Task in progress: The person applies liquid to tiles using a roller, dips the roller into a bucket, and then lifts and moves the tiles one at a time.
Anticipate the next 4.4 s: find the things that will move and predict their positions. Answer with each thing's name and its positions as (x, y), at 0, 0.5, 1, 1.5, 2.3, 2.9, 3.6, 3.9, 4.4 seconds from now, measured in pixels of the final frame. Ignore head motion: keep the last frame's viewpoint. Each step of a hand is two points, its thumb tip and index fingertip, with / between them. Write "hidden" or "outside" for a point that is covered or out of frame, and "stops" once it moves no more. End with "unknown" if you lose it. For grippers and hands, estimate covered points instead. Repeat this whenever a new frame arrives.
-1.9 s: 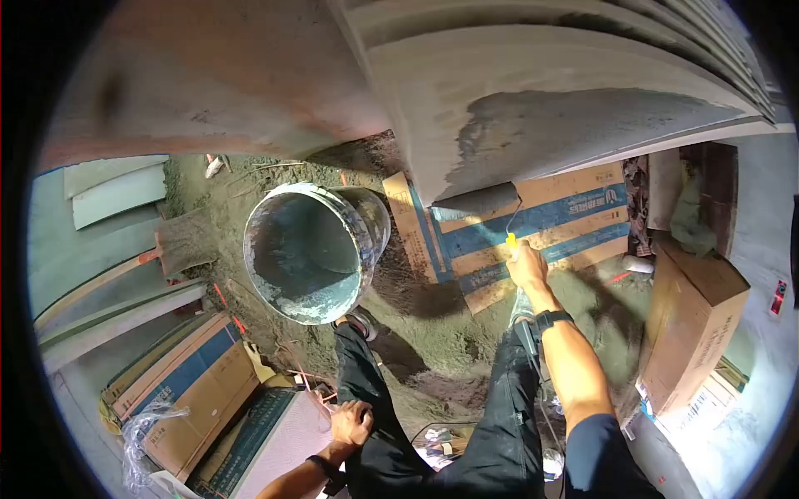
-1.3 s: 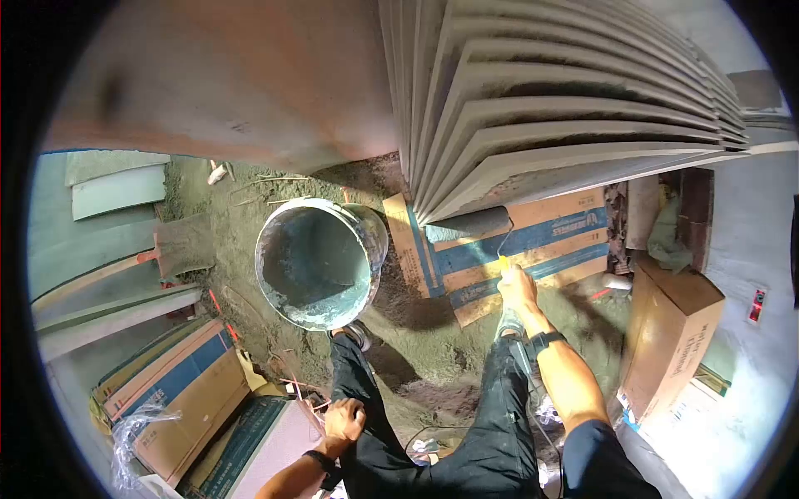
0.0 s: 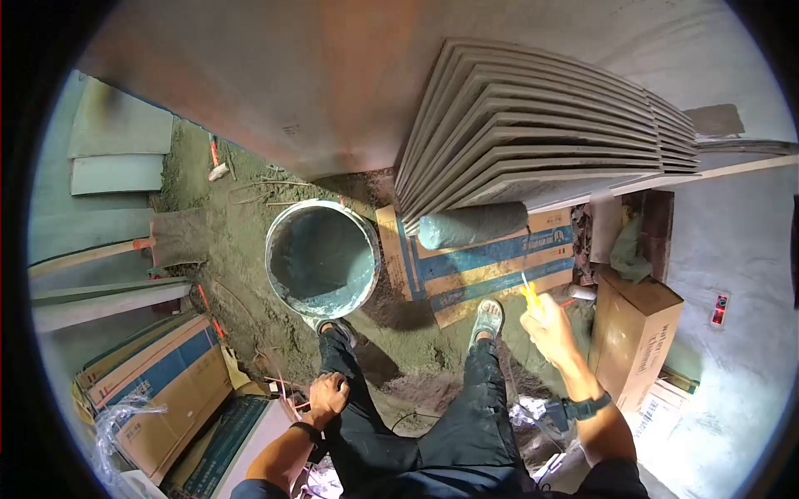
paint roller with yellow handle: (473, 225) (425, 237) (418, 240) (494, 224) (492, 222) (501, 222) (444, 236) (474, 251) (564, 251)
left hand: (346, 385)/(342, 381) (339, 384)/(337, 382) (329, 382)/(328, 379) (357, 390)/(353, 386) (368, 399)/(364, 397) (363, 396)/(359, 394) (354, 397)/(352, 394) (356, 392)/(352, 389) (423, 413)/(405, 398)
right hand: (524, 317)/(535, 315) (459, 286)/(465, 279) (446, 276)/(450, 271) (540, 306)/(547, 300) (542, 316)/(550, 315) (546, 311)/(550, 309) (465, 278)/(472, 272) (497, 287)/(500, 281) (584, 302)/(587, 295)

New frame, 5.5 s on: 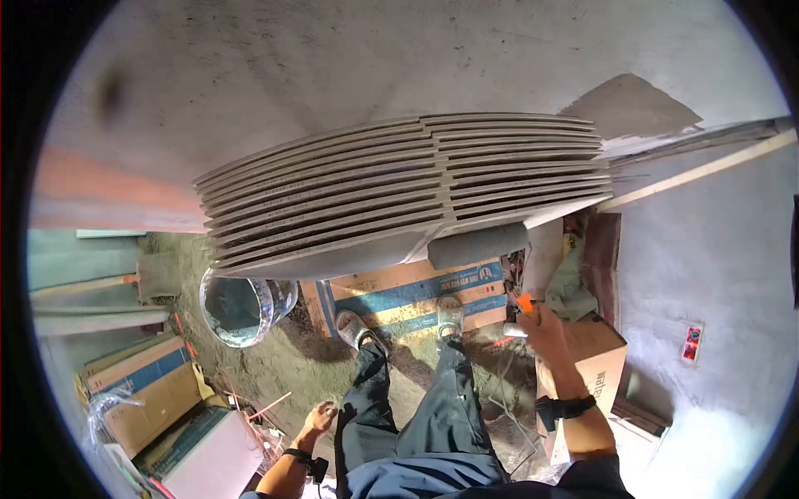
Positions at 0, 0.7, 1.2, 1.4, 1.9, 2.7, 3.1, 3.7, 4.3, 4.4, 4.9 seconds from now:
paint roller with yellow handle: (478, 246) (520, 230) (462, 251) (498, 236) (466, 247) (446, 257) (455, 255) (442, 260) (439, 260) (434, 263) (457, 254)
left hand: (335, 409)/(333, 404) (408, 407)/(397, 399) (402, 421)/(395, 413) (394, 418)/(388, 412) (390, 415)/(385, 409) (392, 417)/(386, 412) (403, 418)/(396, 413) (430, 414)/(425, 407) (422, 401)/(417, 397) stops
right hand: (520, 317)/(527, 317) (569, 315)/(570, 317) (514, 318)/(516, 321) (550, 320)/(552, 320) (518, 318)/(522, 321) (486, 308)/(494, 311) (498, 308)/(504, 314) (465, 291)/(472, 296) (465, 290)/(470, 296) (456, 287)/(461, 292) (486, 297)/(492, 301)

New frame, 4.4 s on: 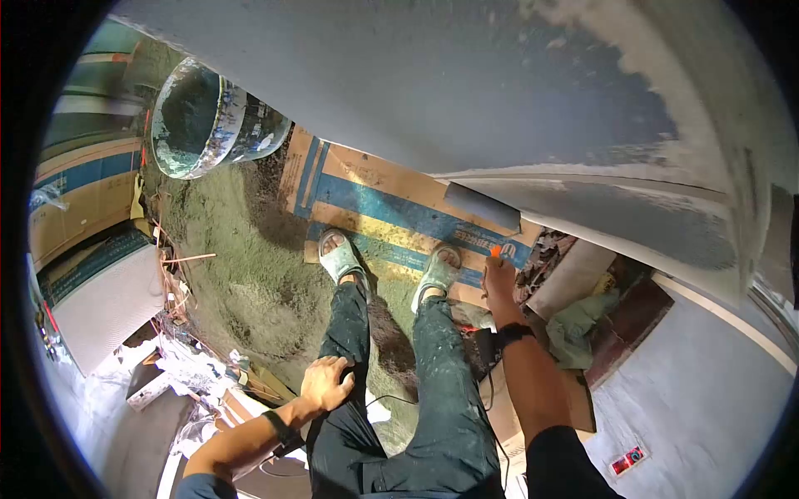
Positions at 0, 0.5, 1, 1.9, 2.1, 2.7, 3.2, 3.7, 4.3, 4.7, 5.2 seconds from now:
paint roller with yellow handle: (482, 206) (527, 219) (700, 298) (598, 252) (549, 231) (558, 237) (526, 234) (526, 227) (546, 235) (610, 262) (650, 283)
left hand: (352, 379)/(349, 368) (360, 375)/(355, 365) (373, 393)/(361, 374) (365, 402)/(366, 377) (369, 391)/(365, 371) (374, 376)/(365, 364) (362, 363)/(356, 352) (358, 346)/(354, 335) (354, 354)/(350, 345) (342, 367)/(337, 353) (324, 414)/(317, 395)
right hand: (488, 256)/(489, 265) (525, 299)/(525, 307) (642, 425)/(637, 417) (583, 342)/(578, 339) (543, 298)/(540, 302) (551, 301)/(549, 302) (518, 279)/(517, 284) (519, 266)/(520, 273) (536, 283)/(537, 287) (590, 338)/(588, 336) (622, 366)/(619, 360)

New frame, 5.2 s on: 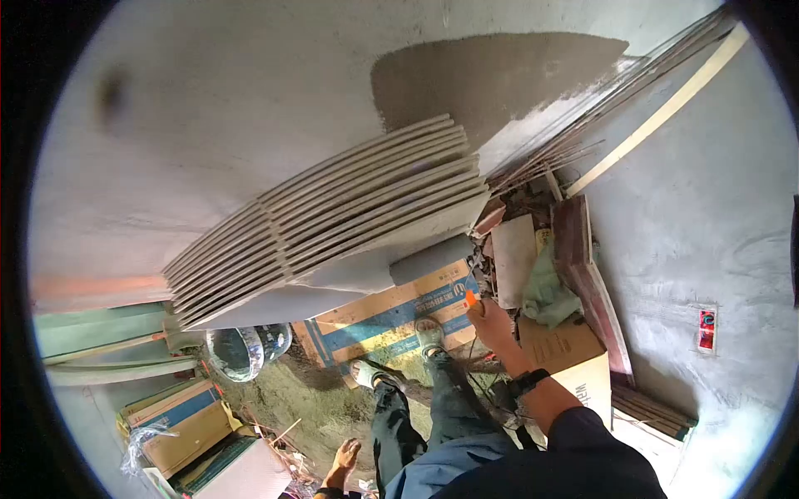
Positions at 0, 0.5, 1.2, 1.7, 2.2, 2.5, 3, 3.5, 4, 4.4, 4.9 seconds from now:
paint roller with yellow handle: (431, 259) (435, 244) (434, 247) (437, 279) (312, 366) (214, 398) (210, 362) (239, 362) (232, 358) (243, 360) (231, 360)
left hand: (360, 445)/(358, 439) (356, 461)/(356, 458) (346, 457)/(345, 452) (341, 463)/(341, 457) (337, 460)/(338, 455) (311, 449)/(314, 443) (298, 420)/(299, 411) (274, 410)/(279, 404) stops
right hand: (469, 313)/(480, 308) (486, 324)/(497, 316) (481, 321)/(492, 312) (473, 318)/(483, 310) (374, 390)/(377, 380) (244, 404)/(250, 395) (216, 358)/(216, 360) (237, 350)/(235, 350) (232, 347)/(231, 347) (239, 345)/(236, 345) (232, 348)/(230, 348)

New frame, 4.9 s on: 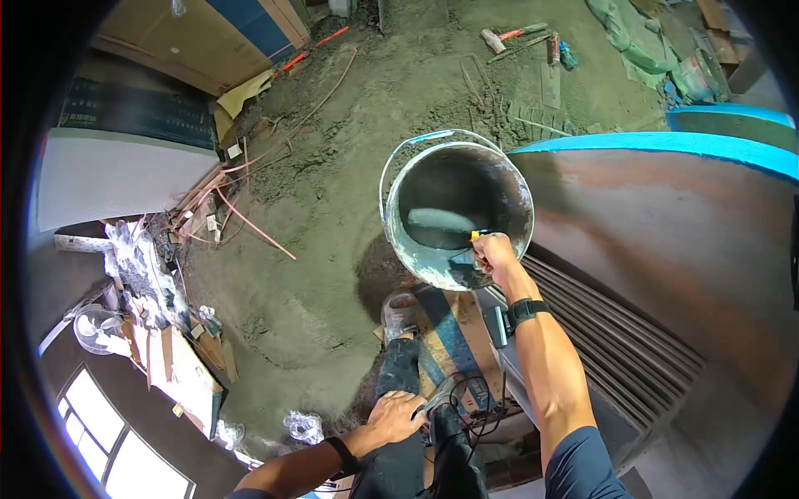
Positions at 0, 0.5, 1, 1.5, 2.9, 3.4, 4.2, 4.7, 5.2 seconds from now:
paint roller with yellow handle: (441, 222) (449, 204) (482, 301) outside (533, 428) (512, 400) (575, 486) outside (580, 484)
left hand: (422, 414)/(424, 402) (416, 420)/(415, 408) (409, 437)/(407, 424) (355, 443)/(348, 433) (421, 466)/(423, 456) (433, 452)/(432, 442) (423, 469)/(423, 457) (405, 471)/(403, 457) (395, 470)/(391, 457)
right hand: (477, 241)/(482, 246) (478, 234)/(480, 238) (510, 373)/(499, 360) outside (510, 448)/(514, 441) (498, 414)/(499, 409) outside outside outside

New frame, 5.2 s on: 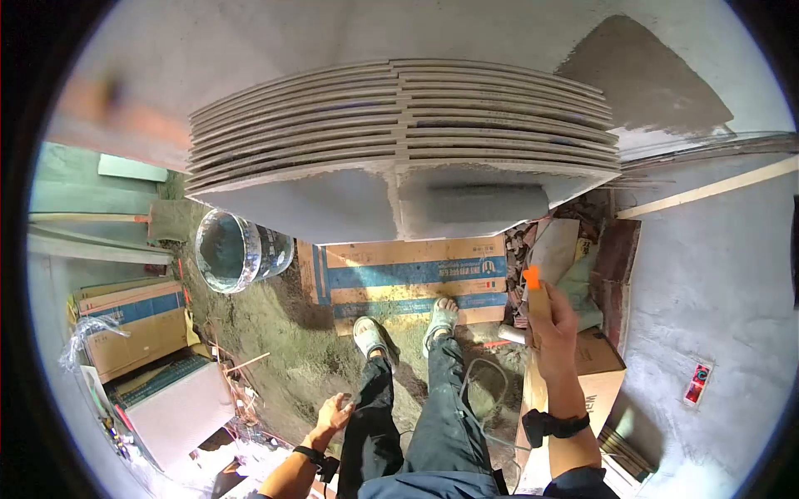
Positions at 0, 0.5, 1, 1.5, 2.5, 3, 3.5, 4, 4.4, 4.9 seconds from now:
paint roller with yellow handle: (487, 203) (445, 227) (434, 241) (437, 237) (459, 209) (446, 232) (457, 239) (531, 218) (511, 228) (483, 240)
left hand: (353, 405)/(349, 396) (378, 416)/(374, 404) (372, 395)/(369, 389) (365, 399)/(365, 393) (322, 421)/(318, 411) (342, 410)/(335, 403) (360, 411)/(353, 405) (374, 382)/(368, 373) (376, 387)/(367, 379) (348, 380)/(344, 375)
right hand: (533, 310)/(538, 283) (474, 283)/(478, 268) (446, 263)/(447, 260) (457, 269)/(459, 264) (512, 310)/(518, 284) (461, 269)/(464, 260) (463, 264)/(467, 261) (541, 292)/(544, 277) (522, 277)/(523, 266) (489, 262)/(493, 256)

